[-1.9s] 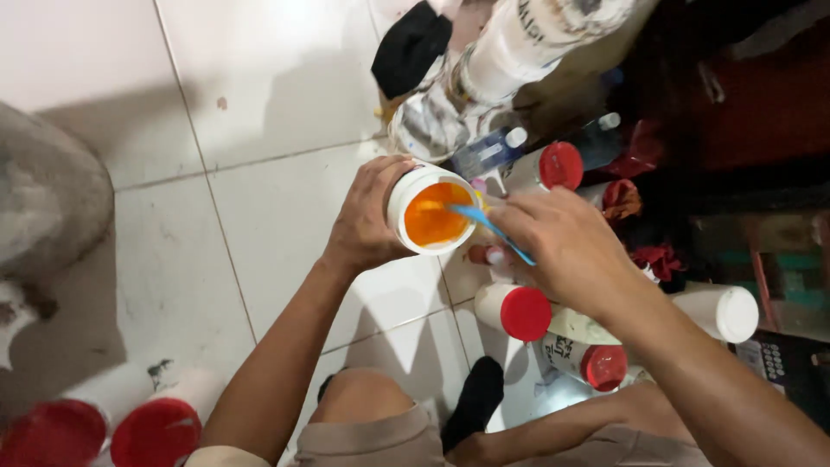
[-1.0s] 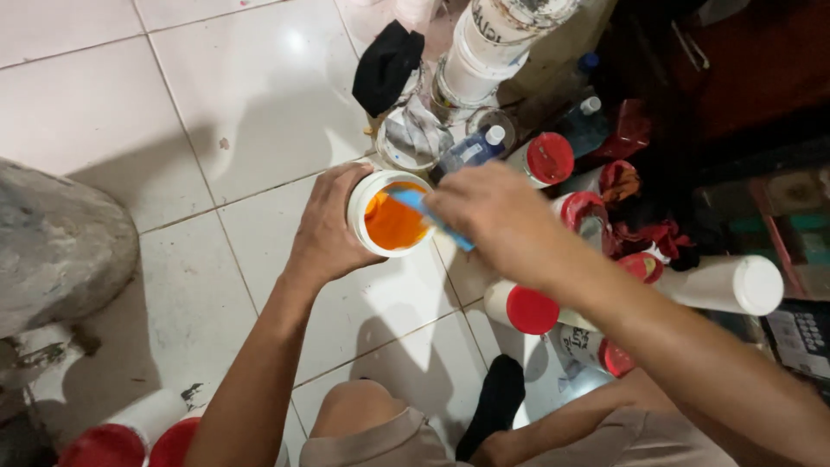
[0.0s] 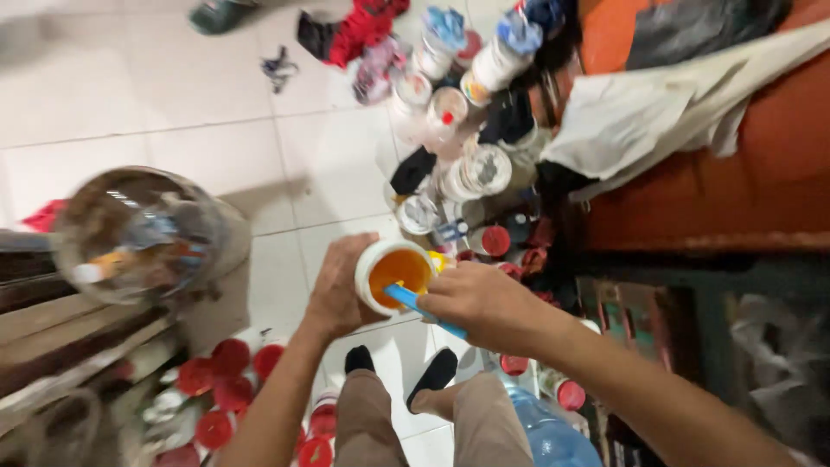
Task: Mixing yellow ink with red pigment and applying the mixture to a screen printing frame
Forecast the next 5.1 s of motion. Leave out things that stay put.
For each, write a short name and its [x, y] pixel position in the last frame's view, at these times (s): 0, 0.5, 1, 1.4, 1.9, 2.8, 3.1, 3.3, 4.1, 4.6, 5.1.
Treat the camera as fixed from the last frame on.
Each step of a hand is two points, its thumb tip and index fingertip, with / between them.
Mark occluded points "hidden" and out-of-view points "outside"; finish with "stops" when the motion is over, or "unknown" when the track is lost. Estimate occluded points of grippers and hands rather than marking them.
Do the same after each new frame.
white jar of yellow-orange ink: [394, 276] [289, 294] [326, 5] outside outside outside outside outside outside outside outside
blue-handled spatula: [407, 298] [337, 335] outside outside outside outside outside outside outside outside outside
left hand: [402, 309]/[379, 241] [307, 317]/[216, 243] [341, 66]/outside outside outside outside outside outside outside outside outside
right hand: [434, 312]/[426, 305] [382, 332]/[383, 351] outside outside outside outside outside outside outside outside outside

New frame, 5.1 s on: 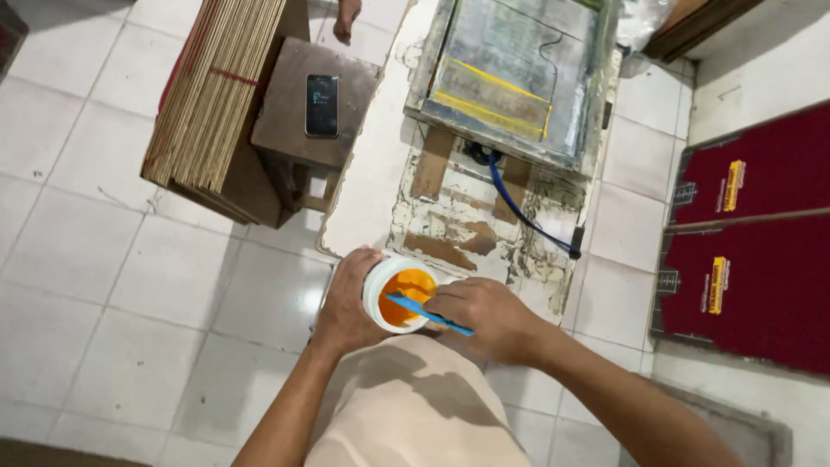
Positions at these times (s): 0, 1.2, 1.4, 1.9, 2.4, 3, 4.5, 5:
white jar of yellow-orange ink: [399, 293] [372, 157] [368, 149] [392, 167] [390, 186] [388, 178] [377, 173] [395, 186]
blue-handled spatula: [415, 307] [408, 151] [407, 171] [414, 171] [396, 180] [419, 160] [405, 185] [416, 165]
left hand: [413, 314]/[378, 257] [387, 176]/[353, 126] [380, 165]/[345, 123] [413, 192]/[370, 136] [402, 221]/[374, 156] [405, 207]/[368, 145] [396, 195]/[361, 139] [414, 210]/[376, 151]
right hand: [435, 327]/[432, 310] [434, 170]/[429, 161] [426, 184]/[420, 191] [439, 182]/[431, 172] [431, 190]/[420, 187] [437, 174]/[434, 171] [428, 185]/[421, 198] [432, 190]/[426, 180]

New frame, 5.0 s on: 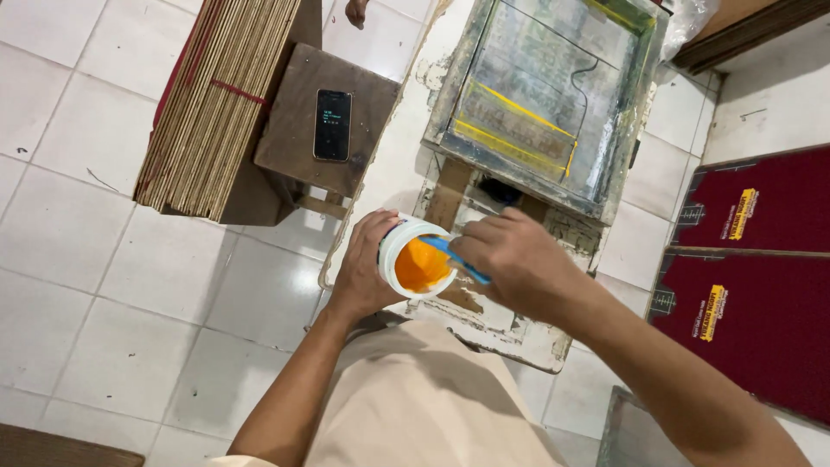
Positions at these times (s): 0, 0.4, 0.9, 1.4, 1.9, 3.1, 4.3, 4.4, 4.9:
white jar of yellow-orange ink: [415, 257] [407, 256] [421, 247] [439, 215] [444, 205] [476, 183] [488, 135] [490, 132] [467, 141]
blue-handled spatula: [441, 246] [418, 281] [455, 247] [470, 237] [487, 239] [572, 214] [588, 135] [590, 132] [616, 133]
left hand: [432, 281]/[397, 221] [425, 281]/[389, 221] [433, 273]/[409, 210] [433, 233]/[439, 172] [444, 232]/[440, 164] [487, 224]/[461, 155] [498, 178]/[469, 114] [498, 177]/[467, 112] [481, 182]/[444, 120]
right hand: [457, 276]/[451, 264] [444, 299]/[442, 290] [473, 269]/[468, 263] [499, 241]/[489, 245] [527, 249]/[515, 251] [639, 240]/[632, 251] [654, 153]/[649, 169] [655, 153]/[649, 168] [681, 154]/[677, 167]

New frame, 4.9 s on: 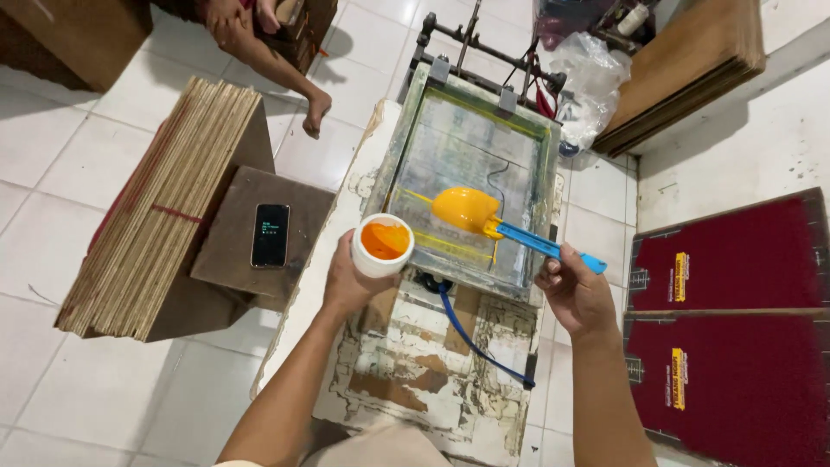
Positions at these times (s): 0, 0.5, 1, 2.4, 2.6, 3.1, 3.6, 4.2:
white jar of yellow-orange ink: [383, 245] [343, 331] [352, 346] [403, 330] [407, 329] [415, 325] [423, 293] [426, 292]
blue-handled spatula: [510, 231] [467, 224] [439, 219] [520, 265] [521, 266] [494, 251] [496, 235] [476, 230]
left hand: [397, 282]/[361, 228] [369, 357]/[321, 317] [381, 370]/[331, 331] [426, 355]/[382, 309] [427, 357]/[383, 309] [435, 353]/[392, 301] [433, 324]/[402, 273] [434, 320]/[409, 269]
right hand: [565, 246]/[563, 257] [503, 225]/[502, 230] [466, 222]/[461, 229] [546, 281]/[543, 270] [548, 281]/[543, 277] [515, 261]/[509, 253] [513, 239]/[510, 235] [491, 234]/[486, 229]

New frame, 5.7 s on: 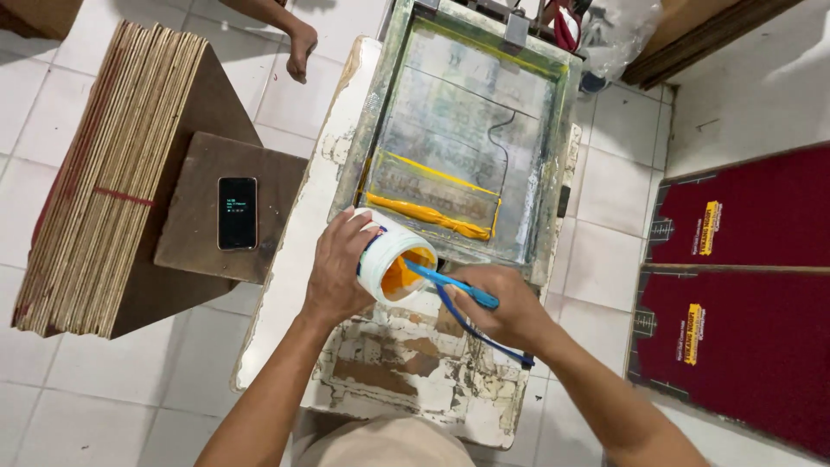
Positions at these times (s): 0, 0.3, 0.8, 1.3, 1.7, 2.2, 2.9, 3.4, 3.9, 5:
white jar of yellow-orange ink: [392, 258] [391, 256] [385, 252] [367, 234] [306, 265] [317, 287] [327, 288] [352, 286] [369, 288] [429, 359]
blue-handled spatula: [431, 275] [423, 276] [453, 273] [487, 238] [441, 200] [436, 205] [493, 230] [514, 237] [517, 234] [425, 371]
left hand: [398, 276]/[377, 228] [400, 275]/[376, 224] [399, 278]/[365, 221] [387, 269]/[339, 212] [337, 293]/[280, 249] [344, 313]/[290, 269] [351, 318]/[303, 270] [372, 318]/[330, 262] [384, 322]/[347, 262] [435, 396]/[423, 324]
right hand: [448, 291]/[446, 289] [452, 278]/[443, 287] [496, 277]/[488, 283] [545, 243]/[538, 248] [472, 203]/[471, 203] [459, 213]/[458, 205] [520, 244]/[514, 235] [540, 254]/[538, 242] [543, 249]/[543, 239] [487, 412]/[492, 360]

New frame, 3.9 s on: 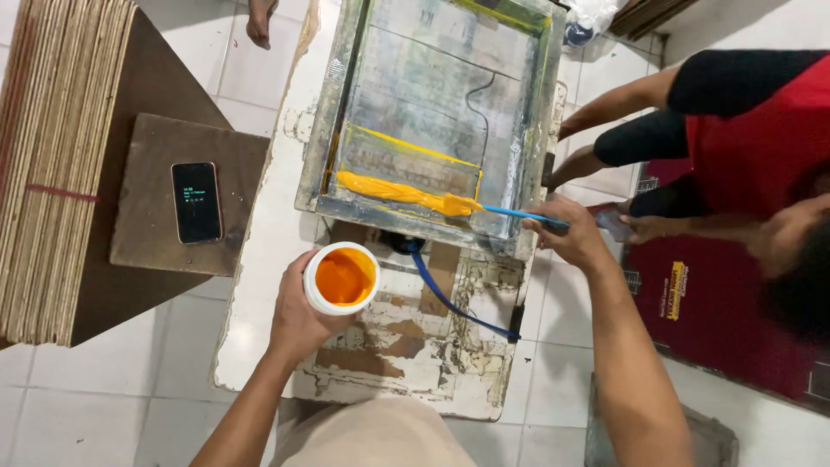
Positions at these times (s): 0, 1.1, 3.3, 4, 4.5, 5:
white jar of yellow-orange ink: [341, 279] [407, 349] hidden hidden hidden hidden
blue-handled spatula: [497, 210] [405, 361] hidden hidden hidden hidden
blue flexible support arm with black round end: [446, 301] [446, 301] hidden [440, 299] [508, 304] [556, 364]
left hand: [359, 314]/[316, 252] [415, 386]/[400, 313] unknown
right hand: [525, 224]/[525, 213] [466, 403]/[471, 350] [452, 236]/[448, 229] [444, 292]/[455, 278] [508, 305]/[507, 305] [567, 345]/[567, 339]

